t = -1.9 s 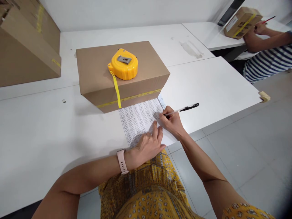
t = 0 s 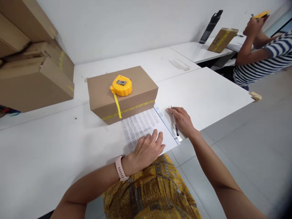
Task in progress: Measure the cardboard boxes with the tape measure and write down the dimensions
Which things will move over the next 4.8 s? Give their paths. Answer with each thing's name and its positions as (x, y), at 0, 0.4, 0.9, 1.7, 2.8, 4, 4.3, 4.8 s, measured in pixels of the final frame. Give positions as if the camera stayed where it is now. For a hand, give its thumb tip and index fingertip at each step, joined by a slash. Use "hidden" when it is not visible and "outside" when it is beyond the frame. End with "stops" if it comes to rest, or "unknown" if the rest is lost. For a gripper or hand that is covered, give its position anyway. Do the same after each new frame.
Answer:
yellow tape measure: (122, 85) (123, 85) (132, 101) (54, 100) (71, 106) (140, 120) (126, 131) (87, 126)
left hand: (162, 142)/(161, 132) (133, 91)/(121, 74) (121, 90)/(136, 92) (39, 87)/(57, 93) (62, 105)/(80, 96) (139, 115)/(144, 113) (126, 138)/(128, 120) (87, 131)/(85, 115)
right hand: (177, 114)/(168, 109) (176, 114)/(168, 110) (165, 99)/(157, 100) (150, 71)/(156, 75) (144, 63)/(148, 71) (114, 69)/(118, 73) (128, 50)/(128, 58) (147, 71)/(144, 70)

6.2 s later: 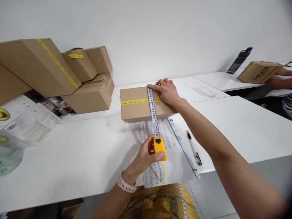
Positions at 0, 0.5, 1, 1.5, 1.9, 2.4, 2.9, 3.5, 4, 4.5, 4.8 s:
brown cardboard box with yellow tape: (148, 104) (147, 106) (149, 118) (147, 115) stops
yellow tape measure: (159, 148) (158, 159) (161, 175) (163, 195) (158, 173) (149, 147) stops
black and clear pen: (194, 148) (194, 148) (194, 148) (194, 148) (194, 148) (197, 147) (212, 147) (200, 146) (200, 144) stops
left hand: (166, 154)/(161, 141) (165, 171)/(159, 149) (166, 190)/(161, 161) (165, 212)/(166, 172) (161, 185)/(157, 149) (149, 152)/(152, 137) (184, 185)/(182, 158) (182, 177)/(182, 157) stops
right hand: (155, 88)/(147, 86) (153, 92)/(153, 86) (160, 126)/(161, 116) (211, 116)/(203, 114) (183, 153)/(180, 147) (196, 141)/(191, 135) (198, 140)/(193, 148) (177, 141)/(181, 145) (177, 142)/(182, 146) stops

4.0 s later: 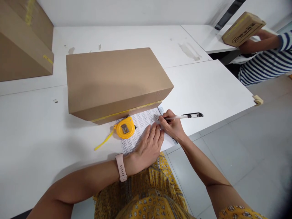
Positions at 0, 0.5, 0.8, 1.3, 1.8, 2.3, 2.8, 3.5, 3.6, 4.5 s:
black and clear pen: (181, 117) (181, 116) (181, 115) (181, 115) (182, 115) (183, 114) (182, 114) (182, 114) (184, 113) (187, 114)
right hand: (159, 116)/(163, 121) (159, 117)/(164, 121) (160, 116)/(165, 120) (160, 116)/(165, 120) (160, 116)/(165, 120) (161, 115)/(166, 120) (161, 116)/(166, 120) (162, 115)/(167, 120) (162, 114)/(167, 119) (165, 112)/(169, 117)

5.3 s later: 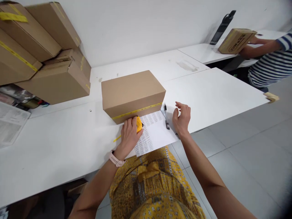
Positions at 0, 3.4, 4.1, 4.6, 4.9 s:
yellow tape measure: (137, 124) (134, 140) (85, 113) (138, 148) (140, 147)
left hand: (140, 130)/(137, 119) (130, 133)/(137, 125) (77, 110)/(81, 106) (141, 149)/(143, 132) (144, 147)/(145, 132)

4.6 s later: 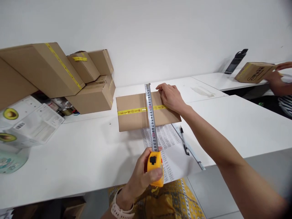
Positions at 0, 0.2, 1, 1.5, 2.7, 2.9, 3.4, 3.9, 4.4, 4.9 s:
brown cardboard box with yellow tape: (148, 111) (148, 111) (148, 111) (146, 125) (144, 112) stops
yellow tape measure: (155, 168) (157, 167) (163, 168) (163, 176) (162, 173) (160, 166) (151, 142) (149, 143) stops
black and clear pen: (184, 141) (184, 141) (184, 141) (184, 141) (184, 141) (184, 141) (190, 141) (215, 146) (189, 140) (188, 144)
left hand: (162, 170)/(161, 151) (164, 168)/(163, 152) (172, 174)/(167, 158) (171, 190)/(166, 166) (169, 186)/(153, 152) (165, 176)/(152, 146) (153, 147)/(155, 137) (181, 183)/(179, 159) (178, 171)/(179, 158) (178, 172)/(179, 159)
right hand: (164, 91)/(155, 90) (161, 93)/(150, 88) (154, 95)/(148, 89) (158, 124)/(158, 112) (176, 137)/(177, 129) (172, 151)/(171, 146) (186, 136)/(182, 131) (204, 136)/(202, 143) (169, 143)/(172, 145) (168, 146)/(174, 149)

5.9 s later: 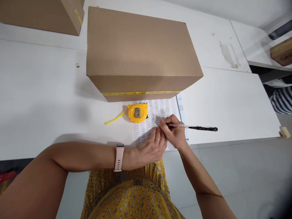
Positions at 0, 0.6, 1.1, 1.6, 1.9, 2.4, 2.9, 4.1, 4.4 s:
black and clear pen: (188, 127) (188, 126) (189, 126) (189, 126) (190, 124) (190, 124) (190, 125) (201, 135) (190, 123)
right hand: (160, 121)/(165, 126) (161, 120)/(166, 126) (162, 119)/(167, 125) (162, 119)/(167, 125) (163, 118)/(168, 124) (163, 119)/(167, 125) (164, 119)/(168, 125) (180, 116)/(180, 116) (190, 114)/(184, 106)

